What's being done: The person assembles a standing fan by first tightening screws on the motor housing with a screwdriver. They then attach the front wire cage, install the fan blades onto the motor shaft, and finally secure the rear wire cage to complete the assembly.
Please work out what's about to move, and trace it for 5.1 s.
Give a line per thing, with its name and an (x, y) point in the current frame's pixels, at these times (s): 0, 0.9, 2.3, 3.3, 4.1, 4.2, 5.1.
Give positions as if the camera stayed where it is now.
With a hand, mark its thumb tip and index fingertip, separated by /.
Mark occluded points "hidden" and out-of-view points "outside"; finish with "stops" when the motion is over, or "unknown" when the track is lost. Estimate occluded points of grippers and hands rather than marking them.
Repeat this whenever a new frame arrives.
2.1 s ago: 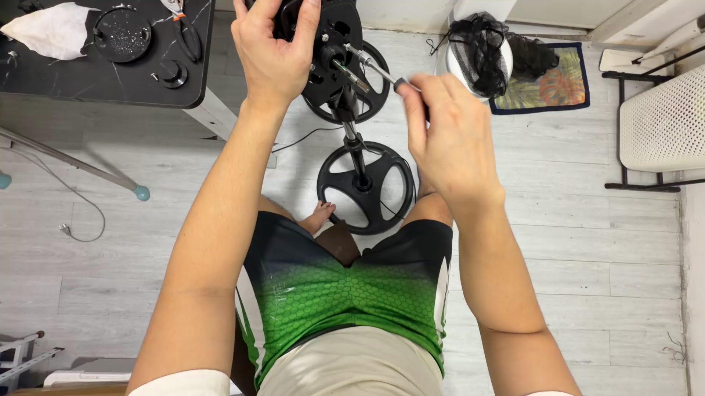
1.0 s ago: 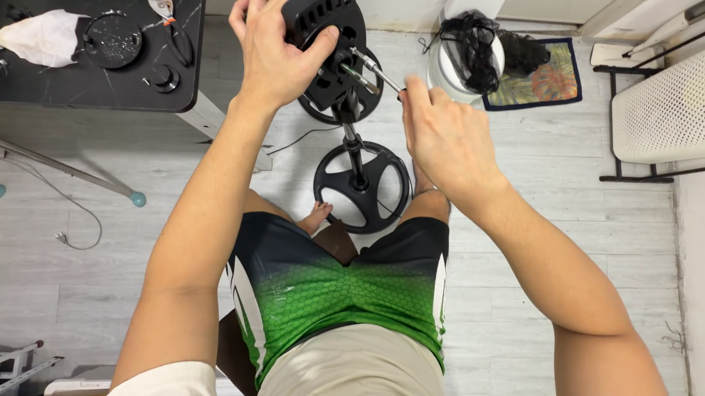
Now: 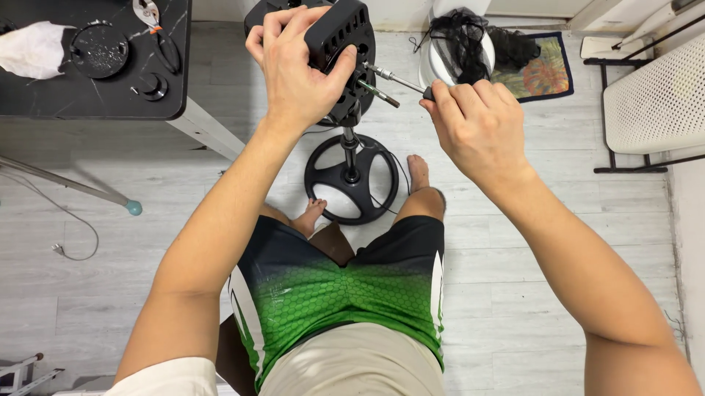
black-handled screwdriver: (427, 93) (442, 101) (437, 105) (449, 101) (441, 105) (435, 113) (451, 95)
black standing fan with motor housing: (325, 57) (347, 63) stops
left hand: (354, 53)/(341, 23) (369, 62)/(364, 35) (351, 82)/(364, 45) (359, 82)/(369, 47) (360, 78)/(367, 41) (358, 78)/(365, 40) (362, 82)/(369, 50)
right hand: (424, 102)/(434, 85) (440, 99)/(443, 90) (433, 103)/(441, 111) (446, 106)/(453, 94) (439, 104)/(449, 104) (436, 108)/(435, 110) (447, 106)/(463, 88)

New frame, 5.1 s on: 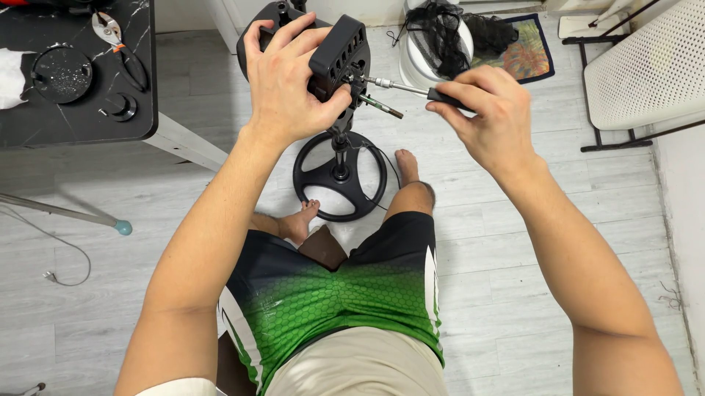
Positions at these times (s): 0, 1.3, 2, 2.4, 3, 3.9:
left hand: (341, 89)/(345, 56) (340, 85)/(339, 46) (340, 82)/(343, 43) (337, 82)/(341, 39) (339, 85)/(341, 46) (343, 87)/(348, 53)
right hand: (428, 106)/(442, 87) (434, 102)/(436, 95) (433, 93)/(450, 80) (431, 98)/(441, 91) (424, 110)/(444, 101) (432, 103)/(441, 103)

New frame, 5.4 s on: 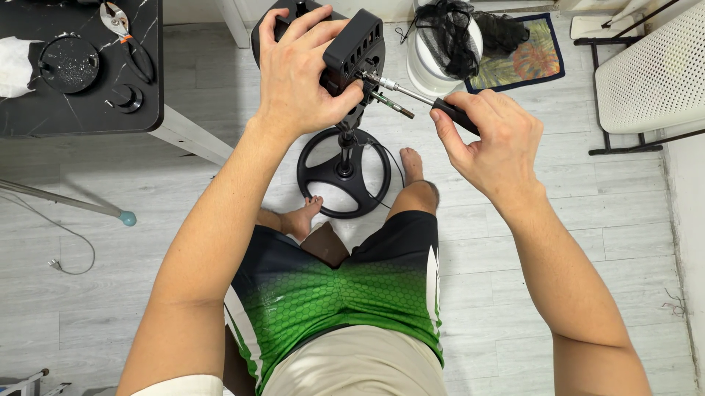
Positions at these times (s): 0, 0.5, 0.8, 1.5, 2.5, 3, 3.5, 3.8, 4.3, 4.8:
black-handled screwdriver: (437, 105) (437, 106) (436, 107) (432, 105) (373, 110) (209, 118) (153, 105) (158, 108) (197, 111) (322, 107)
black standing fan with motor housing: (337, 61) (338, 60) (338, 60) (335, 58) (346, 71) (321, 75) stops
small silver screw: hidden hidden hidden hidden hidden hidden hidden hidden (177, 122) (293, 112)
left hand: (353, 85)/(358, 51) (353, 86)/(359, 49) (353, 85)/(360, 47) (355, 80)/(359, 39) (351, 100)/(333, 25) (184, 121)/(166, 101) (134, 125)/(114, 106) (138, 123)/(131, 116) (178, 128)/(176, 118) (292, 122)/(275, 112)
right hand: (435, 108)/(448, 105) (436, 110)/(450, 105) (434, 112)/(452, 107) (435, 108)/(439, 110) (374, 116)/(376, 110) (203, 119)/(211, 116) (151, 119)/(152, 105) (152, 121)/(149, 100) (178, 119)/(185, 119) (293, 112)/(303, 113)

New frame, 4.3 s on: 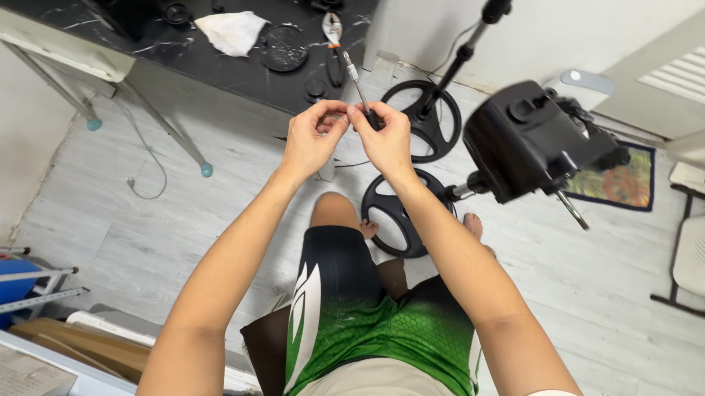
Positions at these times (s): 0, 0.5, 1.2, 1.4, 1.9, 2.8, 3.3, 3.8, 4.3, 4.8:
black-handled screwdriver: (367, 109) (498, 155) (641, 173) (614, 164) (563, 121) (480, 127) (480, 125) (486, 117) (488, 114) (484, 110)
black standing fan with motor housing: (525, 140) (525, 140) (533, 122) (521, 114) (489, 89) (449, 85) (450, 83) (455, 79) (460, 74) (457, 72)
small silver screw: (348, 111) (474, 149) hidden hidden hidden hidden hidden hidden hidden hidden
left hand: (348, 117)/(348, 107) (469, 157)/(470, 146) (551, 143)/(563, 99) (545, 129)/(551, 99) (501, 57)/(461, 70) (447, 47)/(441, 54) (448, 48)/(434, 51) (452, 44)/(445, 51) (446, 102)/(447, 31) (448, 103)/(444, 39)
right hand: (352, 109)/(353, 110) (472, 149)/(476, 152) (627, 153)/(623, 154) (599, 145)/(597, 146) (551, 105)/(545, 105) (464, 120)/(462, 114) (461, 117)/(460, 114) (469, 107)/(475, 105) (472, 108)/(477, 100) (469, 104)/(469, 98)

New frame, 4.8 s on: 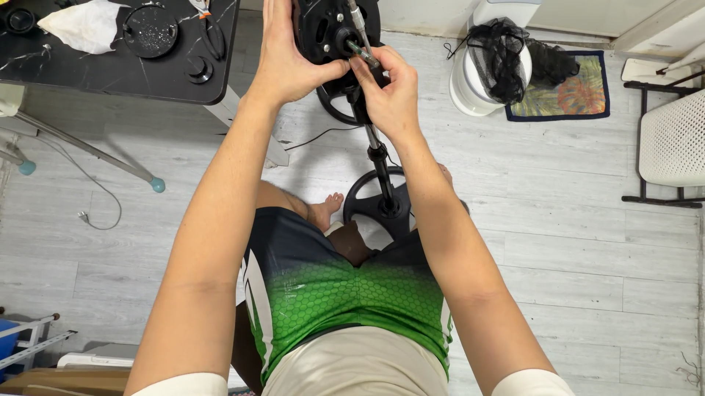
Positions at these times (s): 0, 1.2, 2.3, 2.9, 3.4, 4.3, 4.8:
black-handled screwdriver: (372, 63) (399, 118) (398, 117) (401, 106) stops
right hand: (354, 61)/(354, 54) (396, 128)/(393, 106) (396, 125)/(392, 103) (406, 116)/(403, 95) (414, 106)/(412, 92) (393, 105)/(407, 98) (410, 119)/(411, 105)

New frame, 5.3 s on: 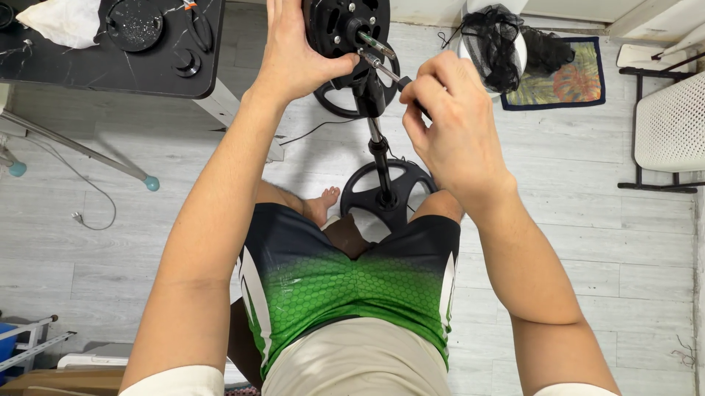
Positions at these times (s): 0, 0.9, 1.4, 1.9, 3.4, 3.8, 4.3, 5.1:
black-handled screwdriver: (404, 85) (409, 85) (415, 86) (417, 78) (421, 78) (426, 71) (420, 77) (420, 73)
left hand: (347, 60)/outside (349, 60)/outside (355, 61)/outside (351, 59)/outside (362, 64)/outside stops
right hand: (405, 103)/(409, 95) (412, 89)/(425, 90) (422, 82)/(431, 67) (419, 84)/(432, 73) (444, 99)/(440, 72) (436, 89)/(455, 69) (420, 94)/(437, 65) (448, 102)/(435, 80)

